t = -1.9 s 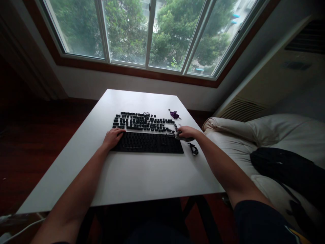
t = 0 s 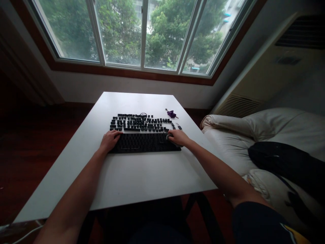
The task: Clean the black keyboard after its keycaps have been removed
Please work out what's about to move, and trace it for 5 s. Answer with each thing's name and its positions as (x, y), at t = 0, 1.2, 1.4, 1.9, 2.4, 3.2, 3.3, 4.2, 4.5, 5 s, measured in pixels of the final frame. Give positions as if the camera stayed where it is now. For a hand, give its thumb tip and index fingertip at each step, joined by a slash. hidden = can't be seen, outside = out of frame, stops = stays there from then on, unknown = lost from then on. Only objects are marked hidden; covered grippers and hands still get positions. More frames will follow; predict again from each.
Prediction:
small gray cleaning cloth: (169, 137) (167, 140) (158, 140) (151, 136) (145, 137) (146, 138) (141, 136) (124, 141) (135, 140) (121, 137)
right hand: (170, 137)/(169, 136) (166, 138)/(166, 137) (160, 138)/(160, 138) (152, 135)/(152, 133) (146, 137)/(146, 135) (146, 138)/(145, 137) (142, 137)/(141, 136) (130, 142)/(124, 142) (140, 141)/(135, 140) (124, 140)/(121, 138)

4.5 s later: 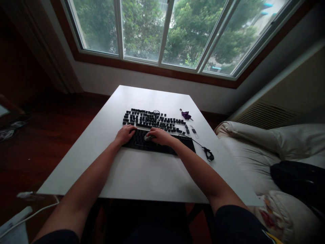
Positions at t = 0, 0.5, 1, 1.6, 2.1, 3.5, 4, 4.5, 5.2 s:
small gray cleaning cloth: (147, 138) (135, 134) (142, 137) (148, 131) (134, 125) (128, 133) (151, 142) (133, 132) (139, 137)
left hand: (135, 132)/(137, 130) (134, 132)/(137, 131) (135, 131)/(138, 130) (146, 129)/(148, 123) (137, 126)/(135, 120) (127, 135)/(130, 134) (148, 144)/(153, 141) (133, 135)/(135, 133) (137, 139)/(140, 138)
right hand: (153, 139)/(147, 138) (137, 136)/(134, 133) (145, 139)/(142, 135) (151, 131)/(149, 128) (149, 134)/(149, 134) (152, 134)/(149, 134) stops

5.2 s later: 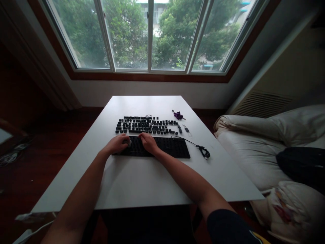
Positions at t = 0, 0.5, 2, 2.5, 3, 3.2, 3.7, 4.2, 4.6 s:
small gray cleaning cloth: (128, 142) (139, 148) (135, 144) (131, 143) (136, 144) (134, 143) (134, 144) (130, 143) (137, 144)
left hand: (126, 145)/(129, 143) (136, 152)/(140, 151) (132, 145)/(138, 139) (130, 145)/(133, 141) (134, 146)/(139, 139) (132, 145)/(137, 141) (132, 145)/(136, 140) (128, 145)/(133, 141) (133, 146)/(139, 140)

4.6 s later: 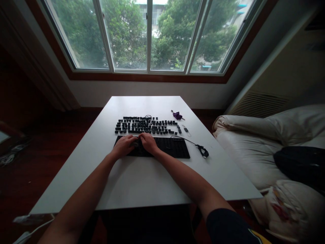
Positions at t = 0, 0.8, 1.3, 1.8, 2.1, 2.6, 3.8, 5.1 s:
small gray cleaning cloth: (136, 144) (134, 144) (135, 144) (139, 148) (132, 141) (136, 146) (129, 138) (136, 145)
left hand: (133, 146)/(138, 141) (131, 145)/(136, 141) (133, 147)/(139, 142) (135, 148)/(141, 143) (130, 144)/(135, 138) (133, 148)/(139, 142) (128, 140)/(131, 134) (133, 147)/(139, 141)

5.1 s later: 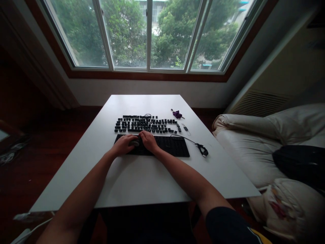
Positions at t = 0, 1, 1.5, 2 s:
small gray cleaning cloth: (136, 143) (125, 136) (125, 137) (127, 138)
left hand: (133, 146)/(138, 139) (126, 138)/(126, 133) (124, 139)/(125, 133) (127, 141)/(130, 135)

